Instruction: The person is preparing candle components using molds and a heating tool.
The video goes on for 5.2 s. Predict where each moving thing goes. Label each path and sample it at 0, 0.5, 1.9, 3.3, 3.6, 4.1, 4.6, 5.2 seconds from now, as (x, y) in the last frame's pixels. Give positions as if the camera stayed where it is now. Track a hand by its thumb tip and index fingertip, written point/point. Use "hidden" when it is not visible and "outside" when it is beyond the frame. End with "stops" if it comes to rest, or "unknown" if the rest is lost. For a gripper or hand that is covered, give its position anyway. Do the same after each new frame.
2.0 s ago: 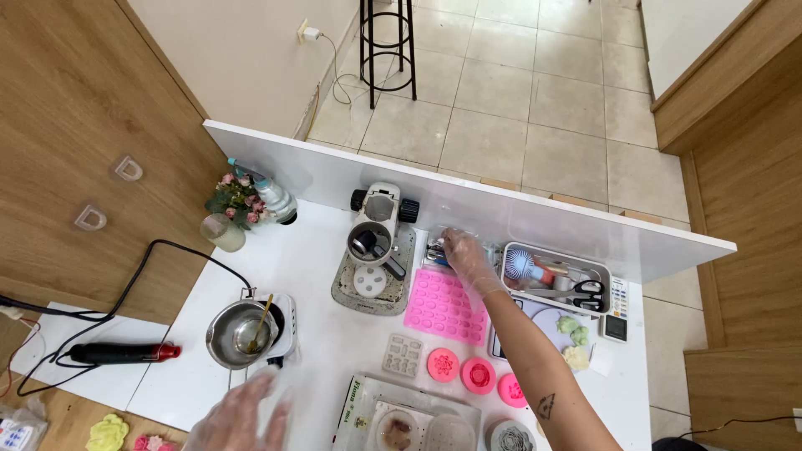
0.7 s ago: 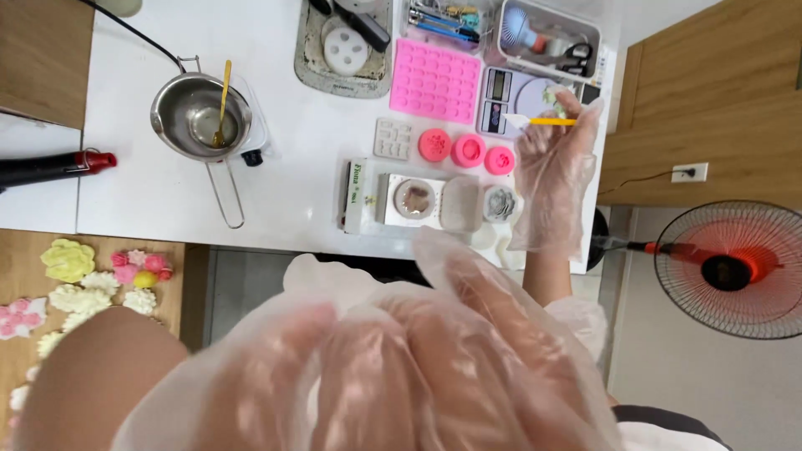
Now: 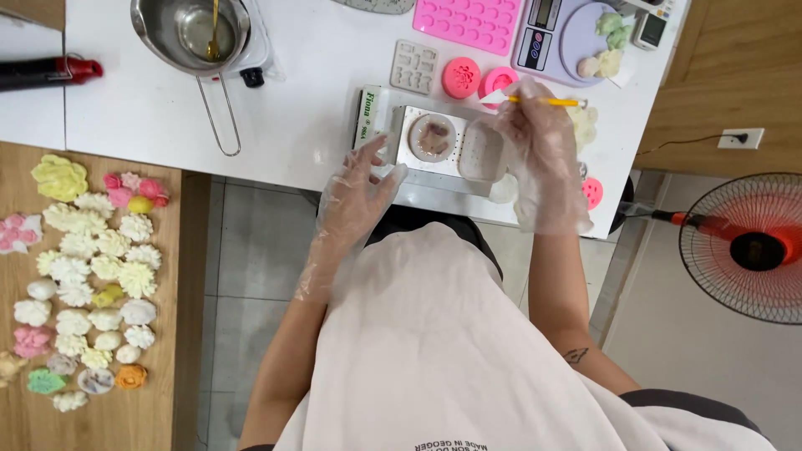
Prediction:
yellow sculpting tool with white tips: (536, 100) (462, 68) (442, 73) (447, 73) (447, 72) (449, 70) (441, 74) (441, 72)
left hand: (400, 175)/(383, 135) (366, 137)/(381, 124) (369, 132)/(395, 134) (373, 127)/(400, 131) (375, 127)/(400, 130) (373, 127)/(398, 132) (374, 126)/(399, 128) (365, 132)/(393, 132)
right hand: (537, 82)/(519, 87) (438, 70)/(439, 85) (421, 85)/(424, 91) (426, 84)/(430, 89) (425, 83)/(425, 83) (423, 82)/(429, 88) (416, 86)/(415, 89) (416, 84)/(421, 88)

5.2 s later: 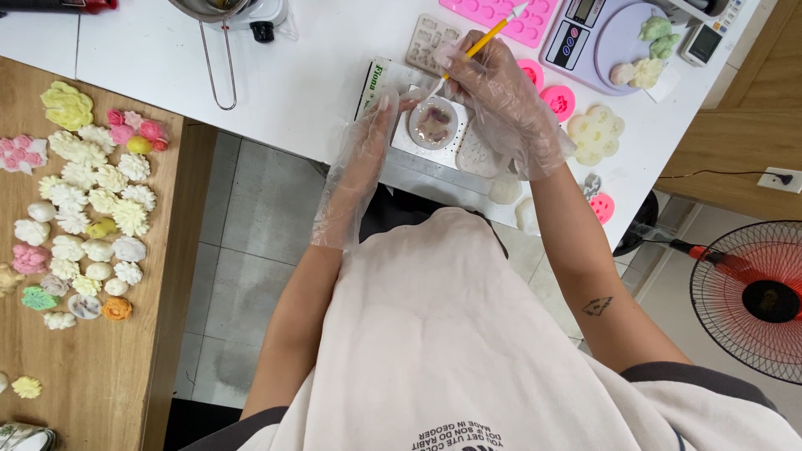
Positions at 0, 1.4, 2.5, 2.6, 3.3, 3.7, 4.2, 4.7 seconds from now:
yellow sculpting tool with white tips: (476, 48) (482, 47) (452, 56) (449, 57) (449, 50) (400, 26) outside outside
left hand: (385, 100)/(414, 106) (377, 104)/(417, 106) (410, 123)/(402, 97) (410, 122)/(404, 98) (395, 114)/(403, 103) (361, 120)/(379, 112) (147, 126)/(199, 87) (119, 44)/(103, 29)
right hand: (448, 56)/(452, 62) (452, 56)/(459, 59) (419, 77)/(429, 79) (415, 77)/(424, 75) (419, 82)/(423, 79) (372, 43)/(381, 39) outside outside

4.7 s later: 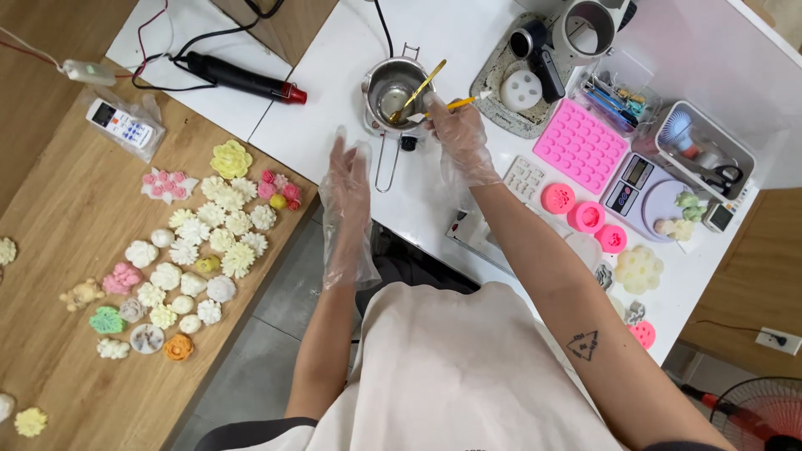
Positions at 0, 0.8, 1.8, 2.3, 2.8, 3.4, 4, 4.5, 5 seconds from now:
yellow sculpting tool with white tips: (451, 106) (459, 104) (712, 213) (647, 211) (624, 203) (612, 202) (604, 200) (608, 201) (618, 200)
steel melting pot with wire handle: (400, 93) (392, 91) (447, 135) stops
left hand: (364, 149)/(339, 131) (384, 152)/(402, 162) (418, 185)/(420, 190) (422, 234)/(406, 229) (435, 258)/(414, 260) (452, 251)/(428, 252) (452, 249)/(434, 251) (450, 255)/(432, 254) (442, 252)/(429, 252)
right hand: (428, 96)/(429, 116) (436, 96)/(443, 114) (696, 205)/(686, 204) (639, 212)/(625, 214) (618, 204)/(601, 210) (602, 205)/(591, 211) (596, 204)/(584, 208) (598, 205)/(588, 212) (608, 204)/(596, 212)

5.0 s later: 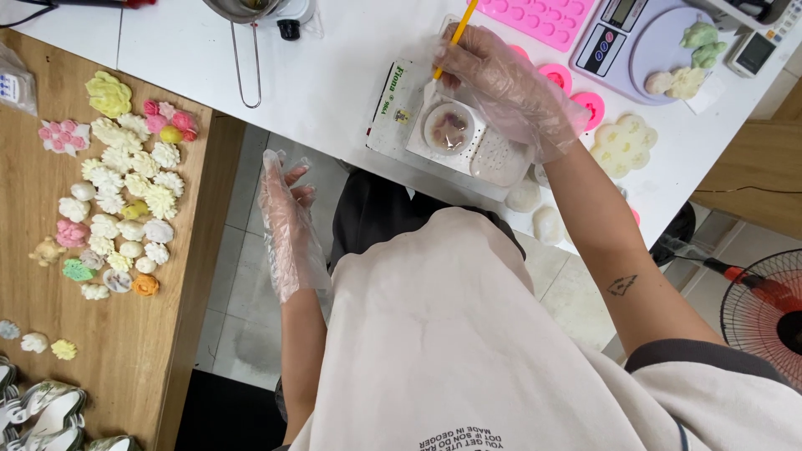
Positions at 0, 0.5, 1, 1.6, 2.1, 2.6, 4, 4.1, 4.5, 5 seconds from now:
yellow sculpting tool with white tips: (455, 40) outside outside outside (261, 26) (469, 12) (474, 26) stops
steel melting pot with wire handle: (242, 6) (242, 6) outside outside outside outside hidden hidden hidden hidden
left hand: (270, 157)/(283, 158) (191, 98)/(190, 98) (245, 37)/(278, 49) (264, 38)/(287, 48) (266, 37)/(289, 46) (245, 34)/(273, 49) (305, 157)/(307, 163) (305, 159)/(306, 164) stops
right hand: (436, 50)/(436, 66) outside outside outside (244, 5)/outside outside (459, 27)/(456, 40) (460, 25)/(456, 41) (459, 26)/(453, 40) (456, 33)/(453, 45)

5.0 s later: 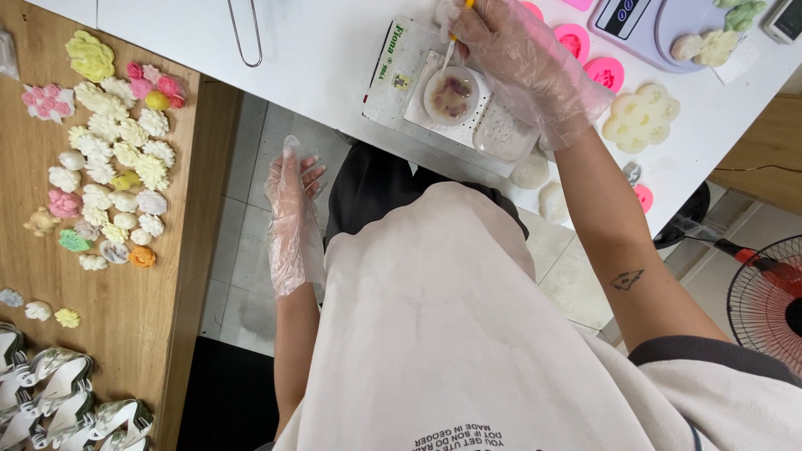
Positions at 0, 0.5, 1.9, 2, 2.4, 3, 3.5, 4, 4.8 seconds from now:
yellow sculpting tool with white tips: (469, 6) (465, 6) outside outside outside outside outside outside (694, 133)
steel melting pot with wire handle: hidden hidden outside outside outside outside outside outside (224, 36)
left hand: (289, 149)/(295, 151) (290, 148)/(298, 152) (237, 21)/(272, 22) (245, 21)/(275, 22) (271, 16)/(302, 19) (246, 1)/(275, 4) (254, 10)/(278, 2) outside (242, 138)/(244, 143)
right hand: (454, 12)/(450, 26) (454, 13)/(447, 28) outside outside outside outside outside outside (691, 109)/(670, 107)

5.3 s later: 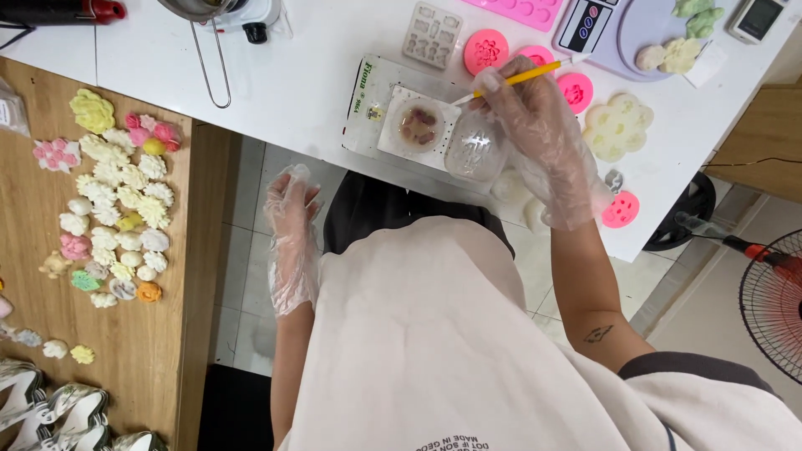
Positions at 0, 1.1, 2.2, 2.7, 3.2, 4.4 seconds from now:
yellow sculpting tool with white tips: (520, 78) (514, 73) (525, 85) (552, 112) (548, 103) (553, 108)
left hand: (299, 180)/(290, 173) (327, 169)/(314, 156) (330, 162)/(319, 150) (339, 151)/(331, 133) (363, 131)/(353, 117) (361, 132)/(353, 115)
right hand: (488, 77)/(486, 88) (480, 76)/(478, 85) (494, 86)/(488, 89) (524, 101)/(529, 105) (523, 90)/(519, 100) (529, 96)/(526, 102)

